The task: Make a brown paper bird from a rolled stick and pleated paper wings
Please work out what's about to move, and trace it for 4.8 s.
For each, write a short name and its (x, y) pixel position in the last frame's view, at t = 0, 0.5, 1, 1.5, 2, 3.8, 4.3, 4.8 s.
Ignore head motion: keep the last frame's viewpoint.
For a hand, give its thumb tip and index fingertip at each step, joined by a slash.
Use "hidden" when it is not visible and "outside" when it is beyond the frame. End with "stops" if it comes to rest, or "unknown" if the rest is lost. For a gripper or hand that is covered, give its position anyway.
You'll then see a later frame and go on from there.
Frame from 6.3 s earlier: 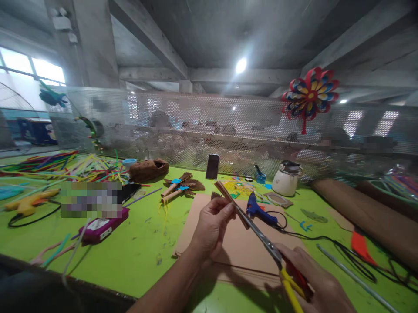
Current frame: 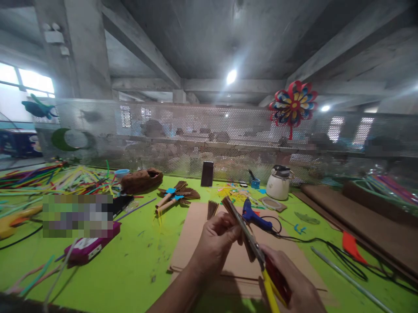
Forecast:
yellow and red handled scissors: (259, 256) (281, 246) (298, 238) (312, 232) hidden (338, 243) stops
pleated brown paper strip: (237, 224) (237, 224) (238, 225) (241, 226) (248, 236) (240, 222) hidden hidden
small brown paper sheet: (273, 203) (273, 203) (273, 203) (273, 203) (273, 203) hidden (283, 189) (260, 252)
left hand: (242, 227)/(238, 232) (242, 228)/(238, 233) (243, 230)/(239, 235) (244, 225)/(241, 229) (252, 242)/(248, 238) (239, 231)/(241, 228) (244, 229)/(246, 226) unknown

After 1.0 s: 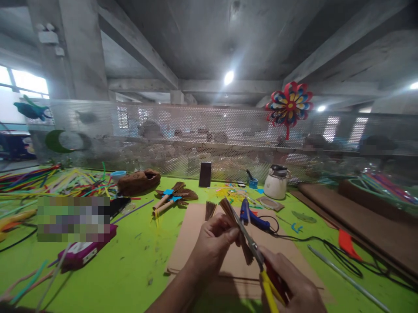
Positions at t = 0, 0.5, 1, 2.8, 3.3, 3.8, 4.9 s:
yellow and red handled scissors: (295, 238) (309, 231) hidden (335, 242) stops
pleated brown paper strip: (235, 226) (238, 226) (245, 236) (238, 222) hidden hidden hidden
small brown paper sheet: (270, 203) (270, 203) (270, 203) hidden (280, 189) (257, 253) (260, 273)
left hand: (240, 231)/(236, 236) (241, 226)/(238, 230) (250, 242)/(245, 239) (237, 232)/(239, 228) (242, 229)/(244, 226) unknown

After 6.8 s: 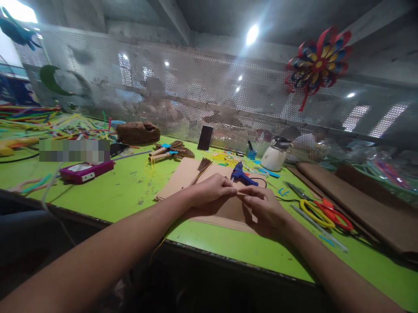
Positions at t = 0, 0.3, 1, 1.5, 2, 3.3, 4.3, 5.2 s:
small brown paper sheet: (233, 208) (234, 208) (237, 207) (239, 207) (239, 208) (240, 210) (245, 206) (243, 198)
right hand: (242, 197)/(238, 193) (242, 194)/(239, 195) (245, 193)/(244, 194) (248, 189)/(248, 194) (242, 192)/(243, 193) (247, 192)/(251, 197) (255, 189)/(255, 196) (254, 190)/(252, 191)

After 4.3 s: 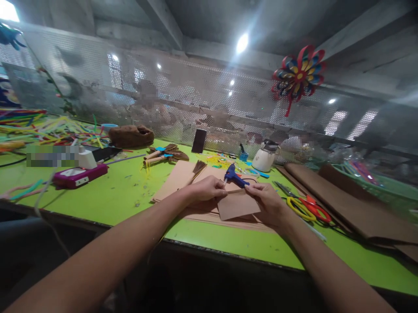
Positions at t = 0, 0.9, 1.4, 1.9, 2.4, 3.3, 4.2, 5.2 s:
left hand: (230, 195)/(223, 200) (228, 190)/(229, 194) (234, 197)/(232, 202) (238, 210)/(233, 211) (233, 208)/(231, 209) (226, 208)/(224, 210) (226, 209)/(226, 212) (234, 215)/(238, 220)
right hand: (246, 188)/(246, 195) (245, 189)/(244, 191) (253, 205)/(250, 208) (249, 210)/(248, 216) (247, 210)/(249, 214) (244, 212)/(249, 217) (244, 213)/(248, 215) (250, 215)/(249, 215)

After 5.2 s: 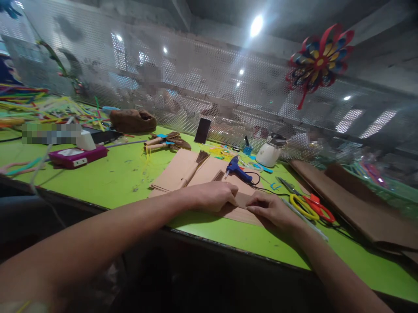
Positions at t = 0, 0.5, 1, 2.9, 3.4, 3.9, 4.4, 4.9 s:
left hand: (233, 207)/(236, 212) (229, 208)/(232, 211) (230, 209)/(236, 209) (231, 211)/(227, 211) (227, 212)/(222, 214) (232, 206)/(232, 210) (223, 186)/(223, 191) (229, 186)/(225, 190)
right hand: (249, 208)/(248, 208) (248, 207)/(248, 208) (249, 206)/(246, 205) (248, 213)/(249, 223) (248, 213)/(250, 222) (241, 208)/(238, 210) (244, 189)/(246, 195) (247, 192)/(248, 197)

